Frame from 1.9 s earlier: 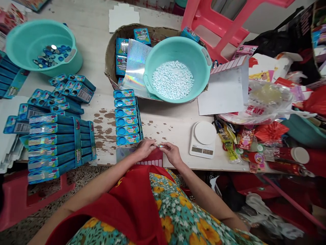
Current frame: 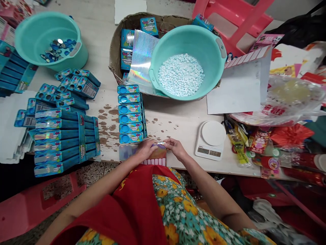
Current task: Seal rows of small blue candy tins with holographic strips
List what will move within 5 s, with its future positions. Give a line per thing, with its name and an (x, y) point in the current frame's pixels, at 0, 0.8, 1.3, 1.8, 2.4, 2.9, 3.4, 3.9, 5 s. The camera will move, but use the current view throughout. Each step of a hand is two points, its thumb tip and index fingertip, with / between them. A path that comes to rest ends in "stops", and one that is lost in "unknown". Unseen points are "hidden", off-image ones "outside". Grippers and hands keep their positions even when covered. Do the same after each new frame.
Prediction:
holographic sticker sheet: (145, 154) (146, 155) (150, 172) (161, 206) (147, 222) (145, 171) (151, 154) (152, 152) (147, 157)
left hand: (156, 146)/(159, 145) (158, 144)/(156, 149) (158, 149)/(155, 152) (159, 175)/(158, 174) (143, 188)/(143, 186) (130, 158)/(130, 153) (164, 146)/(161, 149) (169, 144)/(167, 147) (176, 152)/(177, 153)
right hand: (164, 145)/(164, 143) (164, 159)/(165, 157) (172, 162)/(168, 160) (163, 200)/(162, 186) (176, 203)/(176, 201) (166, 158)/(166, 157) (178, 147)/(175, 144) (174, 149)/(172, 143) (180, 151)/(182, 153)

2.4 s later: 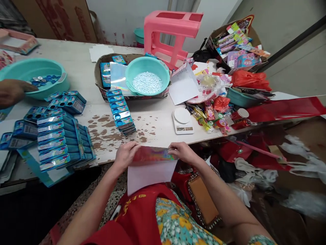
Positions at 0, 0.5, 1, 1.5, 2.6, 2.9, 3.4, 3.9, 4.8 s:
holographic sticker sheet: (150, 165) (141, 148) (143, 136) (143, 136) (140, 136) (140, 136) (140, 136) (140, 136) (141, 139)
holographic strip: hidden hidden hidden hidden (157, 118) (132, 116) (118, 120) (120, 119) hidden
left hand: (141, 145)/(141, 148) (126, 142)/(126, 140) (151, 130)/(149, 134) (154, 128)/(154, 131) (156, 119)/(158, 121) (131, 116)/(133, 119) (113, 120)/(114, 120) (121, 128)/(118, 124) (151, 130)/(151, 134)
right hand: (168, 152)/(168, 152) (154, 135)/(154, 136) (161, 126)/(158, 127) (159, 131)/(156, 127) (158, 116)/(160, 118) (138, 114)/(140, 116) (124, 118)/(125, 119) (124, 116)/(128, 113) (159, 137)/(153, 131)

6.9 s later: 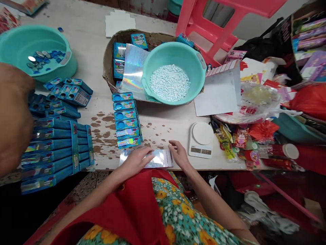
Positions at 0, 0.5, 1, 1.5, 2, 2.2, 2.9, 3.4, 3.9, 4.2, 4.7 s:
holographic sticker sheet: (147, 159) (147, 159) (145, 159) (138, 168) (138, 168) (138, 168) (138, 168) (147, 163) (146, 160) (145, 158) (133, 163)
holographic strip: hidden hidden hidden (162, 153) (150, 148) (131, 137) (123, 126) hidden hidden hidden hidden
left hand: (151, 157)/(152, 155) (156, 150)/(154, 153) (155, 148)/(155, 151) (159, 156)/(159, 160) (146, 152)/(145, 145) (125, 139)/(126, 141) (116, 127)/(116, 121) (135, 161)/(140, 158) (151, 151)/(150, 156) (153, 148)/(151, 152) (150, 148)/(149, 153)
right hand: (170, 145)/(169, 142) (162, 160)/(159, 151) (164, 159)/(164, 161) (167, 149)/(170, 152) (154, 147)/(160, 148) (136, 135)/(140, 137) (129, 123)/(134, 117) (160, 149)/(160, 143) (157, 160)/(154, 150) (164, 159)/(162, 159) (155, 143)/(156, 143)

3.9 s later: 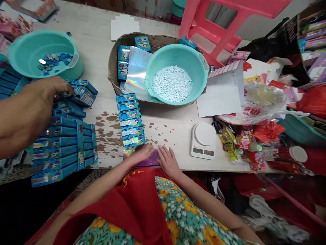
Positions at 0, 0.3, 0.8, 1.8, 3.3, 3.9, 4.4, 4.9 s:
holographic sticker sheet: (148, 158) (148, 155) (136, 157) (136, 157) (148, 158) (145, 158) stops
holographic strip: hidden hidden (153, 143) (124, 116) hidden hidden hidden hidden
holographic strip: hidden hidden hidden hidden (161, 150) (122, 110) (122, 107) hidden
right hand: (159, 158)/(156, 149) (166, 157)/(164, 157) (157, 141)/(158, 141) (133, 112)/(135, 111) (167, 150)/(169, 152) (129, 109)/(132, 110) (128, 103)/(132, 103) (143, 105)/(146, 101)

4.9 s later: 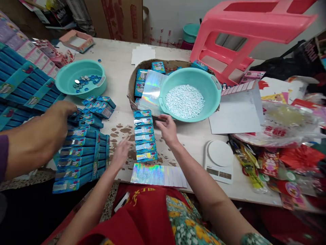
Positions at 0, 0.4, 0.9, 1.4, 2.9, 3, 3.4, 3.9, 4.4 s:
row of blue candy tins: (145, 135) (145, 135) (145, 135) (145, 135) (145, 137) (144, 137) (172, 155) (184, 152) (194, 149)
holographic strip: hidden hidden hidden (171, 169) (138, 114) hidden hidden hidden hidden
left hand: (129, 143)/(132, 139) (156, 167)/(156, 165) (156, 163)/(156, 166) (157, 167)/(161, 164) (129, 116)/(135, 112) (126, 118)/(137, 114) (169, 145)/(164, 132) (180, 155)/(181, 149) (155, 169)/(156, 162)
right hand: (158, 122)/(161, 118) (162, 174)/(164, 164) (163, 176)/(159, 171) (176, 171)/(177, 173) (141, 116)/(150, 108) (145, 118)/(151, 110) (182, 147)/(178, 138) unknown

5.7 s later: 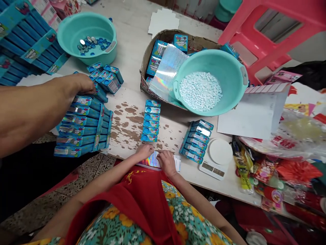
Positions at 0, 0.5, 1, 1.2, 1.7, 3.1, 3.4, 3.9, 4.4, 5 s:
holographic sticker sheet: (158, 161) (157, 165) (156, 165) (156, 165) (156, 165) (158, 162) (157, 167) stops
holographic strip: hidden (158, 154) (147, 144) (144, 139) (146, 138) hidden hidden hidden hidden hidden
holographic strip: hidden hidden hidden hidden hidden (154, 158) (159, 152) (147, 130) (147, 130) hidden
left hand: (153, 150)/(153, 153) (155, 149)/(159, 150) (145, 144)/(146, 143) (140, 138)/(141, 137) (142, 140)/(141, 137) (151, 151)/(151, 154) (157, 157)/(161, 156) (140, 130)/(142, 130) (141, 130)/(142, 129) (146, 156)/(146, 154)
right hand: (157, 157)/(157, 156) (163, 153)/(164, 156) (151, 142)/(152, 144) (149, 138)/(150, 139) (152, 137)/(155, 139) (156, 158)/(157, 160) (161, 152)/(163, 154) (152, 129)/(153, 131) (153, 130)/(158, 128) (155, 154)/(158, 146)

